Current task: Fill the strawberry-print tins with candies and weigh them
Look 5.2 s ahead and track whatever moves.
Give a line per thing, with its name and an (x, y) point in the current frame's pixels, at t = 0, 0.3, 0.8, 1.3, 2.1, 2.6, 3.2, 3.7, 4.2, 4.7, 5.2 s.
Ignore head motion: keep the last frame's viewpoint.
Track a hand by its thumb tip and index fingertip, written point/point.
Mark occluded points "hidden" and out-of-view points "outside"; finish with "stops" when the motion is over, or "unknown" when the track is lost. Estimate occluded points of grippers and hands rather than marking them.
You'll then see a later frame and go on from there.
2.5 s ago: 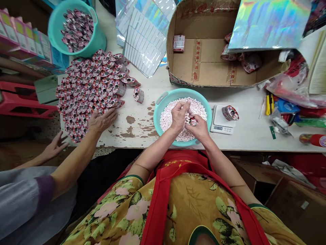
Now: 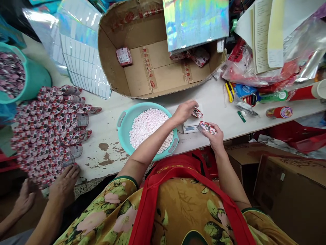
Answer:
strawberry-print tin: (197, 112) (197, 112) (197, 112) (194, 108) (104, 124) stops
strawberry-print tin: (207, 128) (214, 131) (213, 130) (206, 123) (195, 112) stops
strawberry-print tin: (201, 57) (201, 57) (201, 57) (201, 57) (196, 62) (193, 65) (171, 121) (160, 127) (161, 125) (163, 124) (164, 122)
left hand: (191, 109)/(196, 110) (160, 127)/(160, 126) (153, 119)/(154, 122) (188, 111)/(190, 111) (104, 123)/(106, 126) (163, 123)/(160, 122) (143, 119)/(145, 122) (134, 115)/(141, 123) (137, 111)/(143, 118) (145, 109)/(148, 117) (151, 108)/(152, 116)
right hand: (202, 130)/(206, 124) (208, 131)/(214, 125) (207, 131)/(213, 125) (201, 125)/(205, 118) unknown

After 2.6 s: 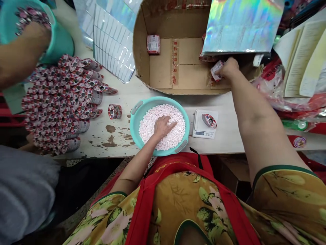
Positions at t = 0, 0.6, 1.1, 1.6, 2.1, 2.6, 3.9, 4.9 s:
strawberry-print tin: (218, 70) (183, 123) (169, 126) (170, 124) (173, 125) (174, 123) (178, 125) (237, 146)
left hand: (175, 122)/(171, 119) (159, 114)/(159, 118) (154, 110)/(158, 119) (158, 106)/(160, 114) (167, 106)/(166, 115) (173, 107)/(170, 114) (158, 103)/(161, 114) (206, 120)/(209, 121)
right hand: (228, 54)/(227, 65) (172, 131)/(179, 118) (162, 132)/(164, 125) (165, 130)/(166, 122) (167, 131)/(168, 124) (168, 129)/(170, 122) (173, 130)/(174, 120) (231, 145)/(239, 140)

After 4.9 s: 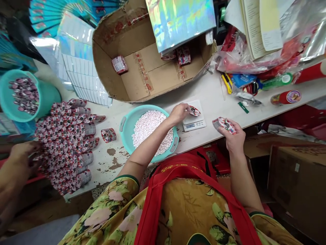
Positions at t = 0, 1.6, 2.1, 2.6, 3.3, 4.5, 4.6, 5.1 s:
strawberry-print tin: (194, 111) (146, 109) (114, 140) stops
strawberry-print tin: (225, 126) (197, 106) (190, 102) stops
strawberry-print tin: (184, 56) (184, 56) (185, 59) (186, 62) (180, 110) (164, 122) stops
left hand: (188, 113)/(190, 113) (144, 114)/(143, 111) (113, 139)/(112, 140) (153, 123)/(149, 122) (136, 120)/(143, 121) (133, 112)/(138, 120) (134, 112)/(139, 118) (139, 109)/(142, 116)
right hand: (218, 128)/(225, 120) (192, 110)/(197, 103) unknown

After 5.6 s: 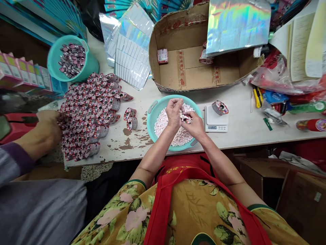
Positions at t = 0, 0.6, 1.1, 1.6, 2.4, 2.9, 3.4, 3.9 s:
strawberry-print tin: (220, 108) (220, 108) (220, 108) (220, 108) (220, 108) (220, 108) (225, 111) (212, 103)
strawberry-print tin: (186, 118) (190, 119) (191, 120) (210, 135) (243, 137) (248, 137) (246, 140) (225, 115)
left hand: (184, 97)/(181, 103) (190, 98)/(186, 104) (166, 100)/(169, 106) (180, 112)/(179, 115) (224, 112)/(224, 110) (215, 97)/(209, 100) (223, 111)/(221, 110) (210, 106)/(207, 107)
right hand: (182, 122)/(183, 115) (184, 122)/(186, 115) (188, 125)/(190, 115) (206, 139)/(208, 130) (240, 136)/(244, 132) (244, 136)/(250, 133) (244, 138)/(250, 136) (223, 116)/(228, 112)

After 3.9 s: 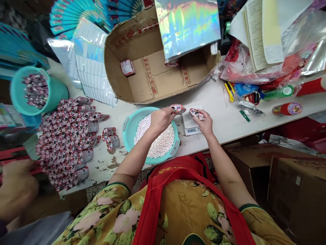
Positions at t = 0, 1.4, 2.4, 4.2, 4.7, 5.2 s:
strawberry-print tin: (177, 109) (167, 152) (214, 142) hidden (190, 104) (190, 104)
strawberry-print tin: (197, 114) (110, 118) stops
strawberry-print tin: (127, 67) (127, 67) (127, 67) (137, 56) (149, 84) (165, 121)
left hand: (174, 113)/(174, 114) (151, 127)/(152, 128) (198, 118)/(197, 115) (148, 122)/(147, 118) (157, 117)/(157, 118) (139, 112)/(142, 117)
right hand: (193, 117)/(198, 110) (163, 161)/(167, 149) (210, 145)/(216, 140) (138, 62)/(136, 51) unknown

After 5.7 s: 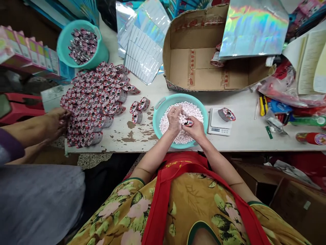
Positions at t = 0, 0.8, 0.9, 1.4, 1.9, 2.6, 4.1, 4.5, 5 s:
strawberry-print tin: (227, 115) (227, 115) (227, 115) (227, 115) (227, 115) (227, 115) (154, 102) (144, 112) (144, 113)
strawberry-print tin: (187, 122) (186, 118) (188, 118) (190, 118) (192, 119) (220, 129) (227, 118) (228, 115) hidden
left hand: (180, 103)/(179, 111) (182, 97)/(181, 108) (181, 97)/(182, 107) (183, 94)/(184, 109) (197, 103)/(192, 114) (183, 119)/(181, 120) (159, 105)/(156, 107) (148, 112)/(148, 113) unknown
right hand: (182, 126)/(183, 119) (184, 122)/(185, 117) (183, 121)/(185, 116) (183, 120)/(185, 113) (185, 121)/(186, 117) (212, 132)/(216, 124) (224, 118)/(233, 114) (225, 70)/(229, 73) unknown

